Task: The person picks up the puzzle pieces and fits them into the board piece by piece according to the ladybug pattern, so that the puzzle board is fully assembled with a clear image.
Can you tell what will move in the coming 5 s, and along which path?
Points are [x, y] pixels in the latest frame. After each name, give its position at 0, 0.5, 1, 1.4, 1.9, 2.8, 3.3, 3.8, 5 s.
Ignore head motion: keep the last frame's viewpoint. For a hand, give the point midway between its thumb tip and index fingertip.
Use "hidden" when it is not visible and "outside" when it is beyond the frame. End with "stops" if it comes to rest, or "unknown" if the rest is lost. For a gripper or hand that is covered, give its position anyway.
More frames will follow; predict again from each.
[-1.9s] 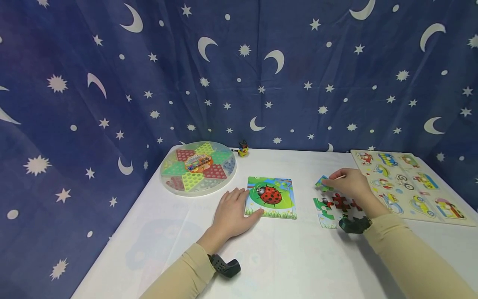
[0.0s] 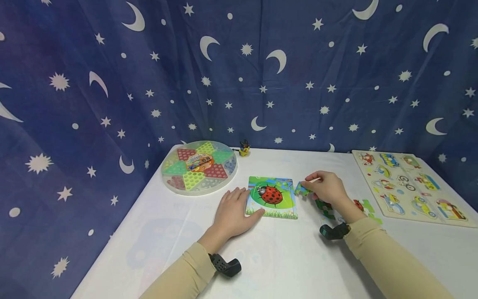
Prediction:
blue and green corner puzzle piece: [302, 189] [302, 184] [294, 186] [289, 187] [286, 186] stops
right hand: [304, 182] [303, 177] [295, 177] [291, 181] [287, 182] [285, 182] [284, 183] [285, 184] [302, 185]

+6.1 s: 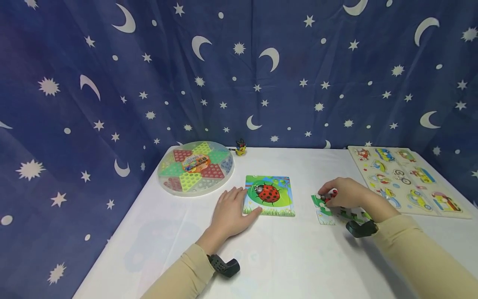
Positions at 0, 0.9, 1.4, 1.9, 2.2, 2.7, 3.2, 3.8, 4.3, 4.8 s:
green ladybug-head puzzle piece: [323, 199] [323, 198] [316, 193] [303, 191] [296, 192] [286, 192] [275, 194] [264, 193] [258, 193] [255, 192]
right hand: [322, 202] [323, 201] [317, 197] [304, 193] [297, 193] [286, 194] [276, 195] [267, 191] [261, 191] [259, 190]

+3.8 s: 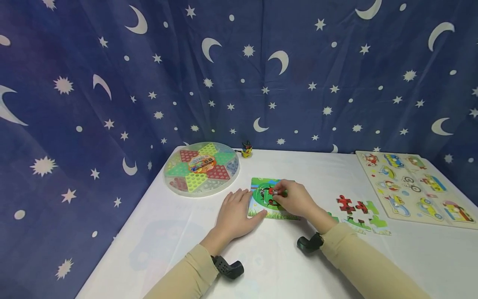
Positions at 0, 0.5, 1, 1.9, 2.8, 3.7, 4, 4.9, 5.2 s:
green ladybug-head puzzle piece: [270, 196] [263, 195] stops
right hand: [273, 194] [267, 193] [265, 193] [264, 194] [264, 195] [265, 195] [277, 197] [319, 203] [334, 201]

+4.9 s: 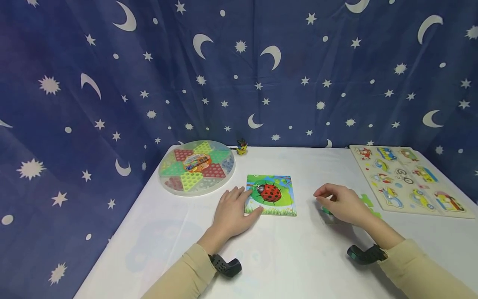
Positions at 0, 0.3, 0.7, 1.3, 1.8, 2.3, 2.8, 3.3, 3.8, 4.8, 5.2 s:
red black-spotted puzzle piece: hidden hidden [340, 197] [341, 197] [340, 196] [339, 196] [340, 196] [338, 193] [327, 191] [301, 193] [294, 192]
right hand: [315, 198] [329, 195] [336, 198] [337, 200] [339, 200] [340, 199] [339, 199] [340, 193] [328, 190] [303, 190] [296, 189]

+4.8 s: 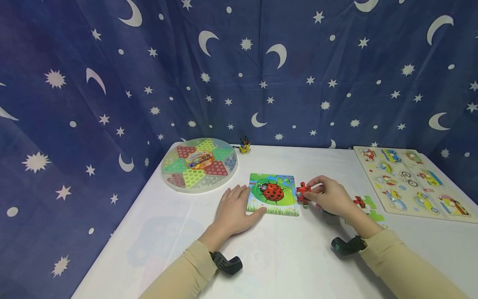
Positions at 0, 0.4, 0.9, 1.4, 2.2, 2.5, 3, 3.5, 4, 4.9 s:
red black-spotted puzzle piece: [304, 193] [297, 192] [290, 192] [285, 191] [280, 191] [278, 191] [276, 192] [274, 192] stops
right hand: [305, 190] [298, 189] [291, 189] [287, 188] [284, 189] [282, 190] [278, 190] stops

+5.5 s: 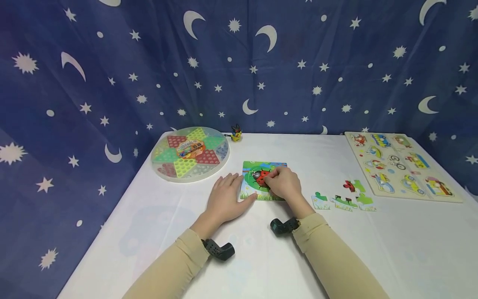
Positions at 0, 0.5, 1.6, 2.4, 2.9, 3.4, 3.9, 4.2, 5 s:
red and light-green puzzle piece: [353, 186] [353, 186] [353, 186] [353, 186] [352, 187] [351, 186] [347, 185] [345, 182] [328, 175]
right hand: [267, 179] [267, 177] [313, 177] [350, 177] [358, 187] [354, 189] [350, 187] [346, 183] [328, 177]

